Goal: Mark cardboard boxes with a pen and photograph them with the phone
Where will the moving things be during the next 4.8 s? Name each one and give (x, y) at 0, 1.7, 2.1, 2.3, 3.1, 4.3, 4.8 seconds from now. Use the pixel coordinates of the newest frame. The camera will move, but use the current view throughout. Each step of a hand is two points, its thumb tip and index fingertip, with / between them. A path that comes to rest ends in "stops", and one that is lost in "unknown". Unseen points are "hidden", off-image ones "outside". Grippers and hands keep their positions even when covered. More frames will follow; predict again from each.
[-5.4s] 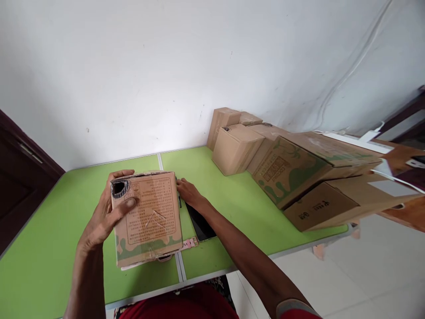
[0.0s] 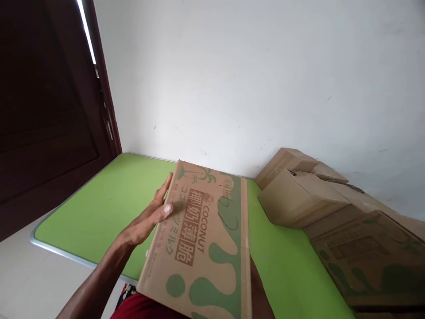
small cardboard box with green coconut print: hidden (101, 162) (118, 155) (121, 155) (122, 149) (124, 146) (134, 147)

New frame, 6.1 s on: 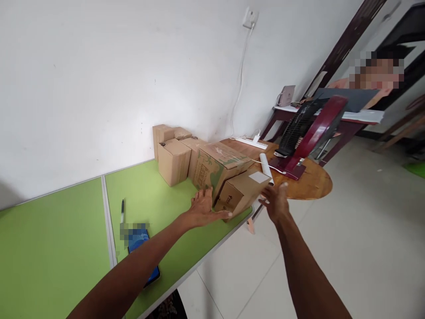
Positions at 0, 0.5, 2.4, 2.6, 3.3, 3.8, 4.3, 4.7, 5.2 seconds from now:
flat brown cardboard box with white label: (240, 194) (211, 213) (41, 236) (21, 231) outside (7, 292) outside (28, 194) outside
left hand: (237, 216)/(212, 187) (203, 227)/(195, 210) outside outside outside outside outside outside outside
right hand: (287, 182)/(262, 185) (242, 212)/(220, 203) (100, 220)/(89, 225) (84, 218)/(75, 222) (45, 204)/(8, 213) (41, 242)/outside (30, 223)/(36, 191) (50, 218)/(70, 205) outside/(16, 205)

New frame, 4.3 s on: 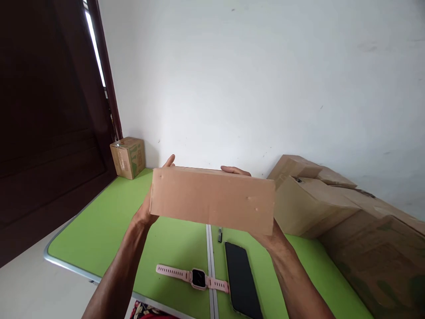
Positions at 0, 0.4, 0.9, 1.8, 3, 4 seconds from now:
flat brown cardboard box with white label: (212, 199) (233, 172) (205, 207) (203, 216) (198, 225) (168, 196)
left hand: (164, 181)/(170, 158) (169, 177)/(182, 163) (192, 198)/(176, 157) (194, 194)/(188, 178) (190, 199)/(183, 176) (163, 196)/(157, 190)
right hand: (228, 191)/(224, 171) (231, 194)/(232, 191) (212, 200)/(211, 173) (213, 198)/(215, 185) (198, 204)/(212, 195) (234, 197)/(229, 192)

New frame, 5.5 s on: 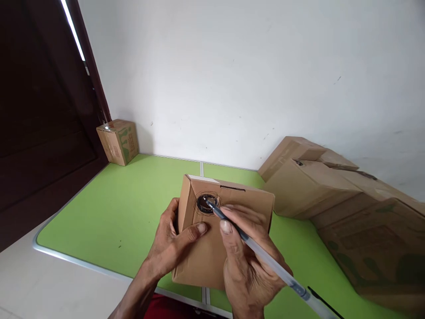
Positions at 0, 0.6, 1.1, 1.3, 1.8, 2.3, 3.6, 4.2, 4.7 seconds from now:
flat brown cardboard box with white label: (219, 232) (216, 233) (211, 232) (213, 233) (174, 204) (174, 206) (191, 209) (197, 213) (199, 214)
clear pen with black cap: (272, 263) (269, 266) (294, 262) (287, 261) (228, 224) (212, 215) stops
black smartphone: (234, 262) (234, 262) (234, 262) (234, 262) (234, 262) (234, 262) (248, 246) (191, 226) (191, 228)
left hand: (208, 222)/(197, 209) (206, 223)/(196, 205) (201, 216)/(192, 203) (202, 219)/(193, 205) (165, 199)/(157, 193) (164, 201)/(156, 197) (178, 202)/(174, 192) (176, 209)/(175, 204) (179, 208)/(176, 204)
right hand: (220, 220)/(221, 209) (208, 216)/(206, 206) (226, 215)/(224, 211) (227, 213)/(226, 206) (219, 206)/(213, 203) (224, 219)/(227, 211) (237, 239)/(214, 230) (216, 214)/(171, 214) (212, 214)/(174, 222)

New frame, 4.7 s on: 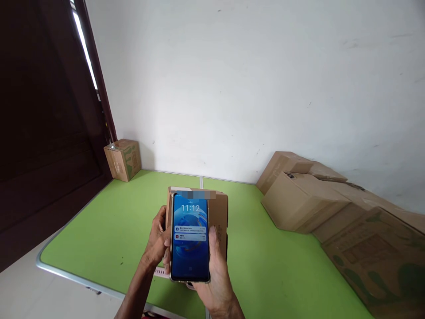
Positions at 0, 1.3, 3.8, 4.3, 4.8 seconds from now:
flat brown cardboard box with white label: (198, 225) (179, 219) (197, 225) (147, 184) (148, 171)
black smartphone: (190, 237) (242, 252) (236, 246) (236, 246) hidden
left hand: (180, 219)/(177, 216) (168, 214)/(162, 207) (195, 258)/(168, 202) (164, 202)/(125, 187) (151, 185)/(131, 177)
right hand: (209, 224)/(176, 232) (239, 238)/(237, 245) unknown

